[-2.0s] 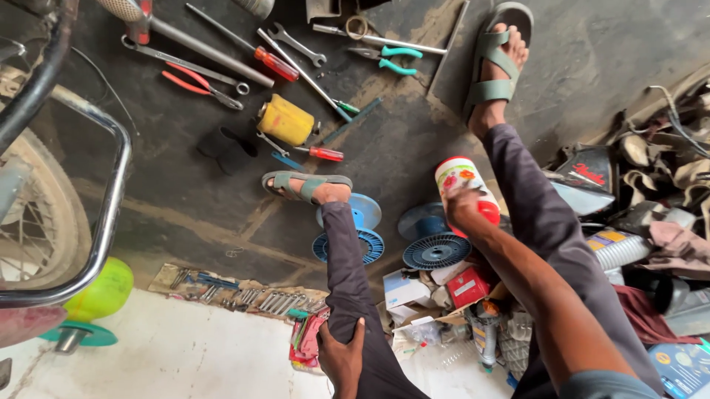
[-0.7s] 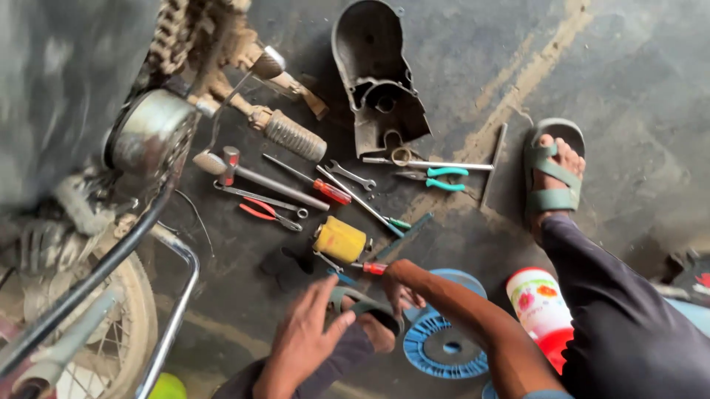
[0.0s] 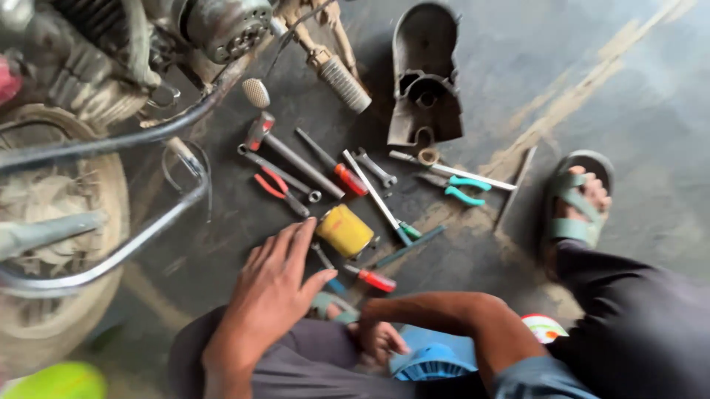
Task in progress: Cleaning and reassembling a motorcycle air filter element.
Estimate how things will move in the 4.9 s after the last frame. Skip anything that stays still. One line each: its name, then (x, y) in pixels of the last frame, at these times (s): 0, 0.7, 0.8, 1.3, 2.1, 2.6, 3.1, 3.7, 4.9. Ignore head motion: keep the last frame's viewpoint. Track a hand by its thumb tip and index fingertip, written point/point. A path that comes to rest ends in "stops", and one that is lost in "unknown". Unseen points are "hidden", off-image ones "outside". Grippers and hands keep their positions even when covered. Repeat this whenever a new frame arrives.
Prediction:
yellow foam air filter element: (345, 231) (345, 231) (345, 231) (345, 231) (358, 212) (309, 224) (300, 247) (287, 275) (295, 262)
left hand: (330, 273)/(305, 218) (301, 322)/(282, 283) (299, 327)/(280, 291) outside/(259, 375) (299, 384)/(267, 357) (320, 367)/(264, 338) outside/(249, 361) outside outside/(249, 363)
right hand: (304, 315)/(302, 306) (318, 295)/(325, 288) (322, 292)/(335, 290) (351, 247)/(367, 224) (344, 272)/(342, 231) (276, 343)/(271, 278) outside/(277, 381) outside outside

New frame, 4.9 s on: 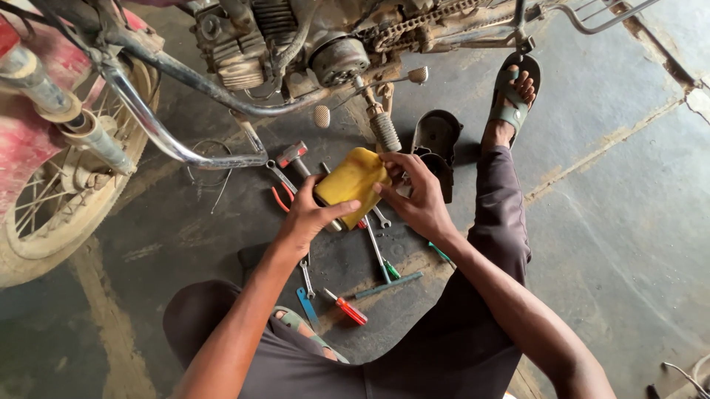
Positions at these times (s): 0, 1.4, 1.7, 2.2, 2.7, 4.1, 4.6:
yellow foam air filter element: (351, 187) (349, 188) (345, 183) (341, 190) (330, 193) (329, 182) (319, 187)
left hand: (353, 203)/(337, 178) (365, 235)/(328, 170) (368, 222)/(327, 168) (366, 220)/(324, 173) (340, 178)/(320, 172) (316, 180)/(312, 192) (311, 181)/(320, 200)
right hand: (376, 187)/(382, 156) (387, 175)/(392, 164) (386, 178)/(391, 167) (384, 192)/(384, 186) (384, 182)/(381, 186) (359, 208)/(367, 207) (370, 197)/(373, 199)

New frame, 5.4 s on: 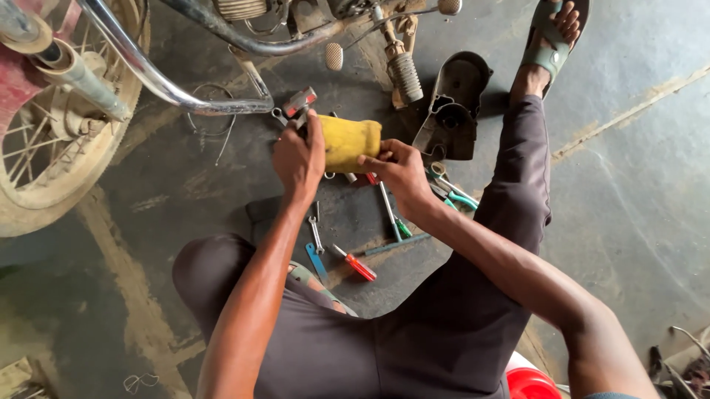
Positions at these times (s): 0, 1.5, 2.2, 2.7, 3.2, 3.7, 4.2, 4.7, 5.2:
yellow foam air filter element: (346, 144) (343, 149) (348, 154) (347, 156) (367, 132) (373, 142) (363, 153) (361, 160) (357, 162)
left hand: (311, 111)/(304, 128) (305, 115)/(306, 138) (316, 116)/(315, 134) (311, 124)/(317, 143) (323, 128)/(309, 115) (339, 142)/(329, 109) (323, 134)/(320, 137) (325, 133)/(319, 140) (327, 143)/(320, 147)
right hand: (361, 161)/(368, 155) (360, 178)/(367, 161) (355, 172)/(357, 171) (369, 170)/(372, 171) (392, 140)/(397, 145) (398, 145)/(411, 150) (384, 151)/(399, 155) (378, 156)/(393, 161) (379, 154)/(391, 158)

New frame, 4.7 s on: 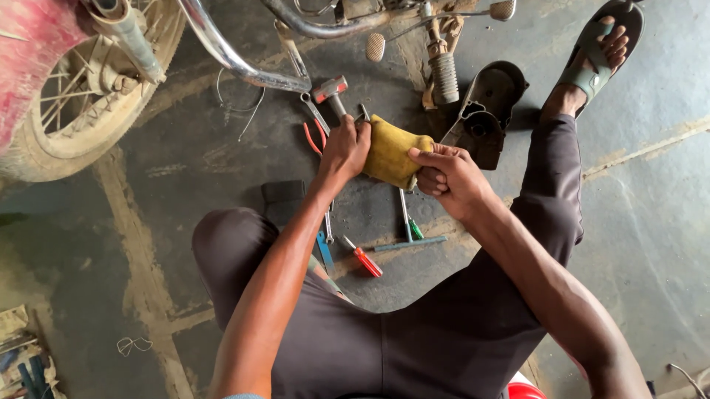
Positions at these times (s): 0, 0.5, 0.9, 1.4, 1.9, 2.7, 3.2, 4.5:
yellow foam air filter element: (395, 153) (391, 154) (384, 146) (379, 131) (383, 136) (374, 124) (366, 107) (379, 118)
left hand: (362, 119)/(354, 126) (362, 130)/(353, 133) (355, 127)/(361, 136) (352, 123)/(360, 129) (347, 120)/(353, 140) (335, 97)/(344, 108) (327, 85)/(344, 102) (343, 91)/(366, 96)
right hand: (416, 152)/(431, 159) (417, 150)/(428, 156) (394, 175)/(407, 165) (387, 161)/(396, 154) (405, 154)/(416, 160) (388, 166)/(411, 170) (428, 146)/(422, 138) (414, 153)/(412, 127)

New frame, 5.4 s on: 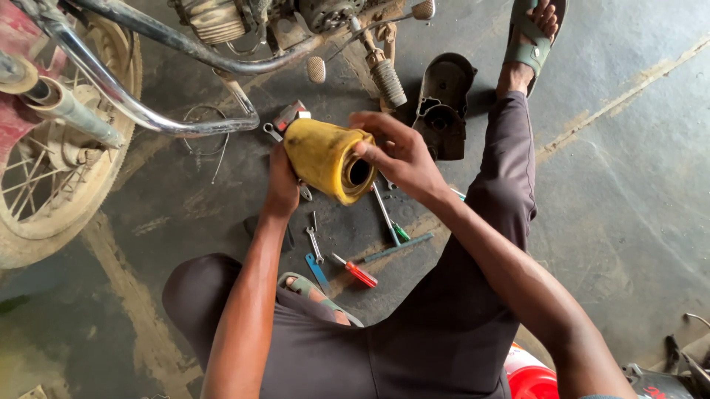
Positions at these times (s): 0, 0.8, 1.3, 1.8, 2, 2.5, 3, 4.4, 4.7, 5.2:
yellow foam air filter element: (330, 160) (339, 170) (338, 158) (337, 149) (337, 145) (349, 165) (353, 167) (344, 142) (361, 155) (363, 156)
left hand: (288, 136)/(310, 147) (300, 146)/(319, 150) (299, 132)/(312, 148) (297, 129)/(316, 136) (321, 147)/(326, 124) (314, 139)/(328, 151) (320, 138)/(330, 147) (325, 144)/(353, 155) (335, 150)/(357, 160) (337, 154)/(359, 163)
right hand: (361, 143)/(351, 122) (377, 158)/(367, 138) (380, 155)/(384, 148) (372, 144)/(371, 144) (381, 142)/(375, 150) (391, 163)/(391, 152) (392, 176)/(393, 175) (364, 189)/(373, 163) (372, 179)/(382, 149) (382, 168)/(392, 163)

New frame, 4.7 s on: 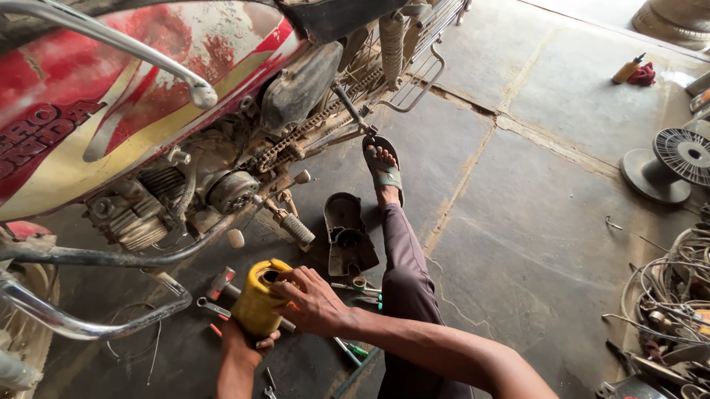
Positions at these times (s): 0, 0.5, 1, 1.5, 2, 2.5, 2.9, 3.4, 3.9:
left hand: (243, 307)/(267, 305) (246, 309)/(269, 307) (246, 314)/(268, 312) (248, 317)/(268, 311) (227, 324)/(246, 321) (238, 315)/(236, 313) (241, 304)/(232, 305) (247, 320)/(235, 299) (237, 329)/(226, 313)
right hand: (276, 313)/(271, 285) (281, 300)/(287, 291) (281, 312)/(277, 292) (284, 306)/(290, 293) (304, 281)/(304, 280) (277, 305)/(284, 276) (277, 298)/(296, 282) (281, 297)/(296, 290) (279, 279)/(292, 280)

